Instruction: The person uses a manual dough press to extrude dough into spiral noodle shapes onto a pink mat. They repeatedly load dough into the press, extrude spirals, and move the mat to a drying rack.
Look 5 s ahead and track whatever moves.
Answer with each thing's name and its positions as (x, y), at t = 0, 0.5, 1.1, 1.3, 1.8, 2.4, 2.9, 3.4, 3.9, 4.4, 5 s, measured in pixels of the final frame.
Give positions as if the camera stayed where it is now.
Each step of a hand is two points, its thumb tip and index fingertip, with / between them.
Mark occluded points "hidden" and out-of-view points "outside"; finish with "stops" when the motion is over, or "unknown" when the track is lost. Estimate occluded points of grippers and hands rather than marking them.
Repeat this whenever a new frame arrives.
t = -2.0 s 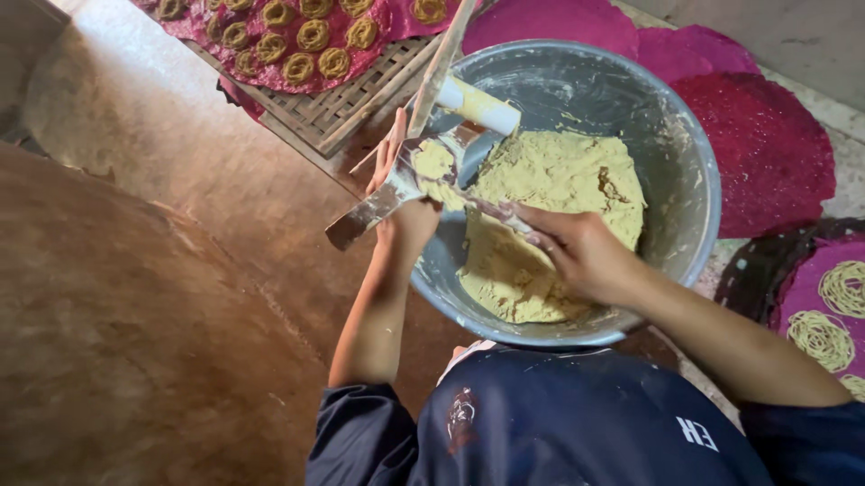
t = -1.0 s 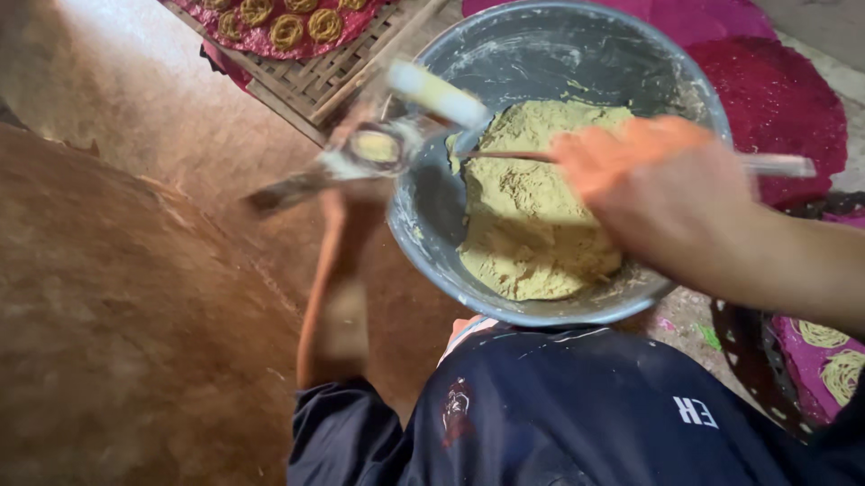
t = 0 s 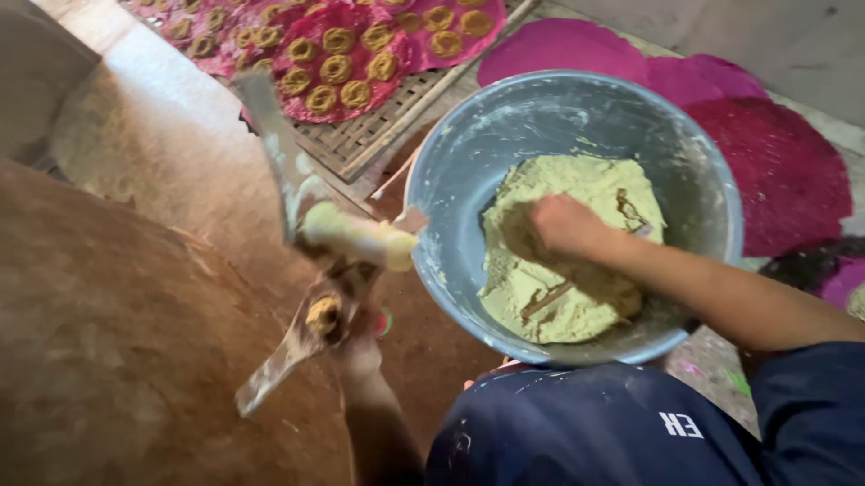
wooden dough press: (328, 267) (739, 324) outside outside outside outside outside (847, 362) outside outside outside
round black woven tray: (831, 290) (831, 290) (831, 290) (831, 290) outside (846, 367) outside outside outside outside outside
bright pink mat with noodle spirals: (849, 286) (849, 286) (849, 286) (849, 286) outside (845, 369) outside outside outside outside outside
left hand: (369, 306)/(346, 283) (661, 372)/(686, 326) outside outside (823, 257)/(804, 236) (718, 377)/(696, 340) (795, 244)/outside (754, 239)/(780, 262) (766, 228)/(803, 251) (785, 219)/(824, 240) (741, 349)/(750, 320)
right hand: (535, 231)/(526, 219) outside/(792, 212) outside outside outside outside outside outside outside outside outside

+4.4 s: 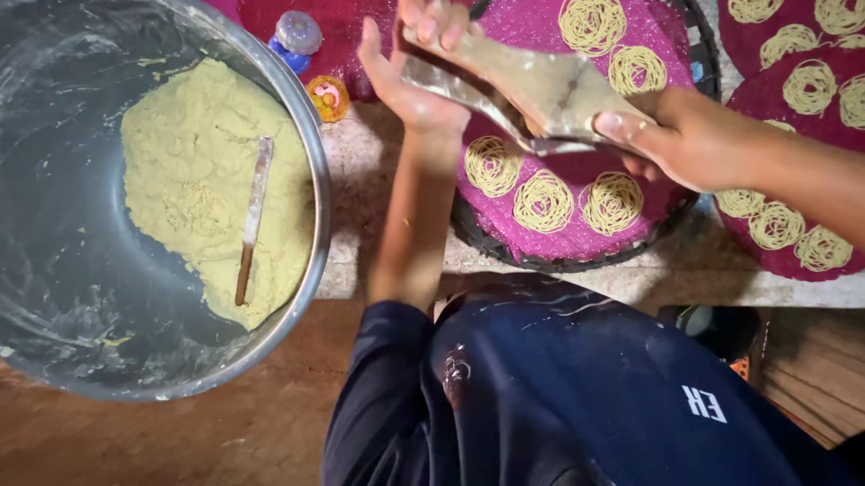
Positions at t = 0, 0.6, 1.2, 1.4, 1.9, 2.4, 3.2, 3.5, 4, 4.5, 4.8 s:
wooden dough press: (547, 101) (554, 67) (640, 105) (623, 108) (645, 93) (648, 71) (668, 39) (604, 42) (576, 13) (582, 10) outside
round black woven tray: (581, 128) (581, 134) (561, 112) stops
bright pink mat with noodle spirals: (581, 128) (581, 134) (560, 112) stops
left hand: (358, 17)/(408, 23) (470, 161)/(466, 118) outside/(537, 16) outside/(528, 24) outside/(528, 9) outside (563, 103)/(553, 36) outside outside outside outside
right hand: (607, 129)/(626, 162) (609, 103)/(609, 123) (695, 125)/(691, 177) (678, 121)/(672, 165) (700, 105)/(705, 158) (711, 91)/(719, 143) (732, 68)/(714, 121) (664, 51)/(661, 103) (640, 16)/(643, 62) (644, 3)/(650, 54) outside/(683, 27)

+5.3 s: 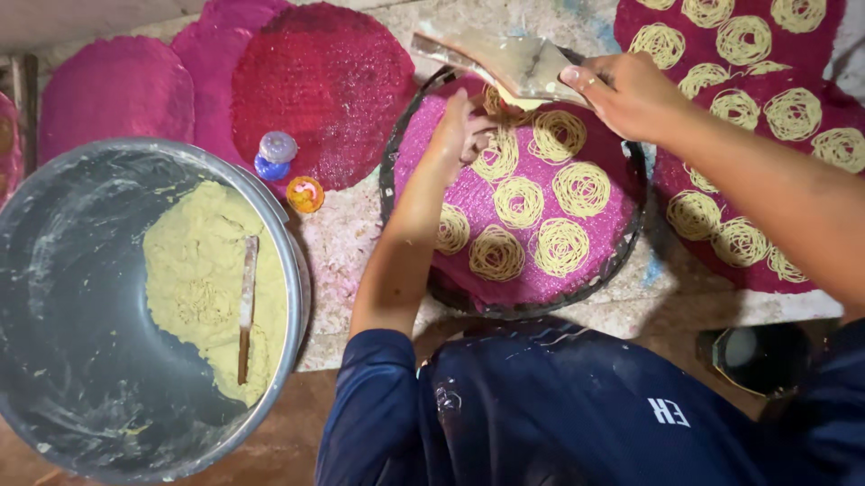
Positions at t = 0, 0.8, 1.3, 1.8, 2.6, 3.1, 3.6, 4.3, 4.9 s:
wooden dough press: (520, 68) (463, 313) outside outside outside outside (57, 427) (50, 442) outside
long thin spatula knife: (247, 309) (247, 309) (247, 309) (247, 309) (193, 350) (273, 361) (135, 334) (111, 402) (77, 354)
left hand: (460, 94)/(488, 99) (527, 264)/(535, 218) (320, 480)/(314, 455) outside (4, 466)/outside (6, 451)/outside (97, 433)/(35, 418) (91, 435)/(24, 424) outside
right hand: (569, 76)/(581, 93) (614, 337)/(615, 242) outside/(446, 478) (3, 389)/outside (219, 365)/(207, 346) (262, 374)/(250, 368) (86, 398)/(99, 368) outside outside

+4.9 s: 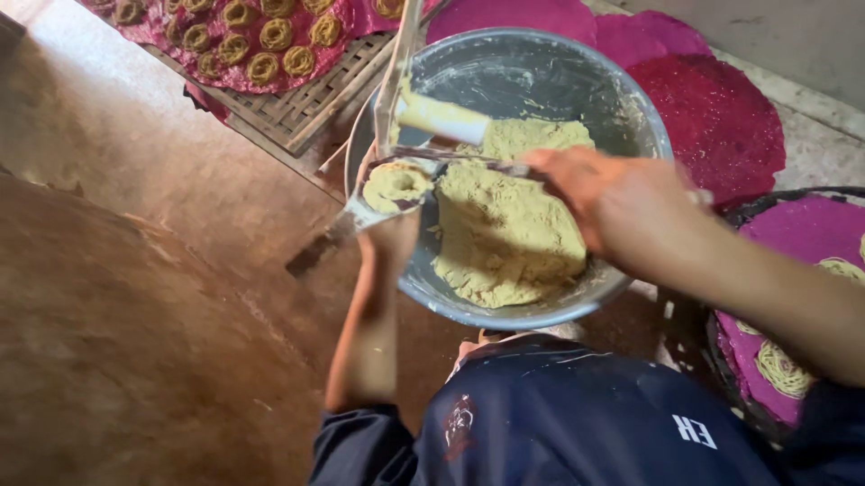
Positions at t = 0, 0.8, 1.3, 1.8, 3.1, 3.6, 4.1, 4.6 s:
wooden dough press: (399, 162) (383, 125) (604, 216) (655, 326) (852, 345) (834, 333) (811, 305) (824, 293)
long thin spatula knife: (514, 169) (492, 217) (481, 230) (471, 241) stops
round black woven tray: (818, 308) (818, 308) (818, 308) (818, 308) (798, 324) stops
bright pink mat with noodle spirals: (818, 308) (818, 308) (818, 308) (818, 308) (795, 325) stops
left hand: (431, 179)/(397, 136) (414, 150)/(352, 104) (554, 289)/(578, 246) (690, 368)/(692, 341) (693, 297)/(668, 250) (762, 208)/(778, 224) (736, 197)/(748, 208) (743, 180)/(761, 193)
right hand: (549, 188)/(529, 155) (511, 230)/(482, 200) (711, 182)/(709, 89) (714, 387)/(718, 347) outside/(830, 401) outside/(830, 425) (846, 348)/(837, 403) (857, 336)/(848, 395)

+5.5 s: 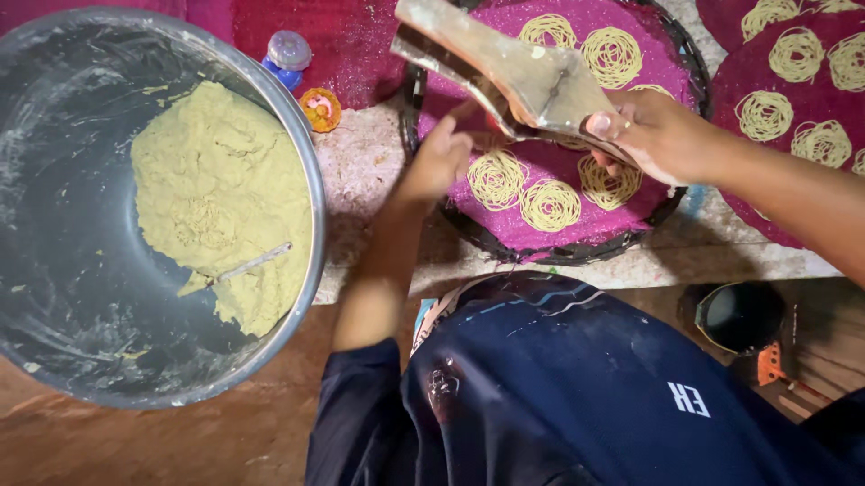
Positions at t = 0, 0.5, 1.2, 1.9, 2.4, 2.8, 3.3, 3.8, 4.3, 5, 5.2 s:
wooden dough press: (534, 88) (516, 122) (459, 81) (467, 88) (457, 51) (515, 9) outside outside stops
round black woven tray: (557, 121) (557, 121) (557, 121) (557, 121) (557, 121) (541, 126) (593, 97) stops
bright pink mat with noodle spirals: (557, 121) (557, 121) (557, 121) (557, 121) (557, 121) (541, 130) (581, 108) (581, 108) (583, 100) (571, 96) (576, 99)
left hand: (469, 134)/(480, 106) (324, 89)/(387, 43) (292, 49)/(321, 59) (295, 50)/(327, 57) (383, 68)/(418, 61) (410, 166)/(407, 139) (394, 192)/(396, 149) (405, 202)/(416, 166) (463, 54)/(455, 29) (462, 47)/(452, 41) (479, 45)/(474, 30)
right hand: (597, 125)/(589, 144) (588, 122)/(578, 174) (504, 83)/(536, 118) (516, 82)/(549, 124) (505, 58)/(535, 89) (568, 42)/(552, 78) (433, 19)/(443, 14) (360, 13)/outside (727, 44)/(735, 25) (714, 34)/(726, 19) (738, 29)/(743, 23)

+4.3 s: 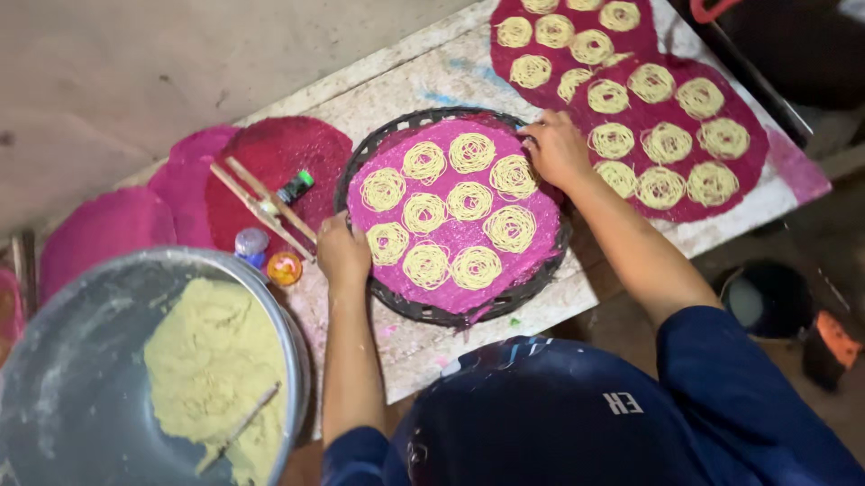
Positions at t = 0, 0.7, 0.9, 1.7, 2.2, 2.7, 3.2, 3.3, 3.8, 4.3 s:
wooden dough press: (268, 207) (268, 207) (268, 207) (268, 207) (268, 207) (268, 207) (268, 207) (268, 207) (276, 184) (417, 310)
bright pink mat with noodle spirals: (453, 216) (458, 213) (460, 214) (677, 195) (685, 210) (678, 185) stops
left hand: (358, 223)/(347, 211) (362, 217)/(354, 216) (367, 213)/(360, 206) (592, 152)/(594, 136) (567, 134)/(571, 117) (390, 268)/(382, 256) (370, 334)/(355, 317) (374, 338)/(363, 322) (365, 343)/(361, 321) (416, 304)/(395, 284)
right hand: (526, 145)/(523, 133) (517, 142)/(518, 131) (524, 136)/(525, 131) (826, 166)/(822, 166) (835, 196)/(840, 189) (602, 255)/(599, 246) (395, 232)/(389, 223) (349, 237)/(342, 218) (288, 217)/(299, 184) (487, 310)/(445, 289)

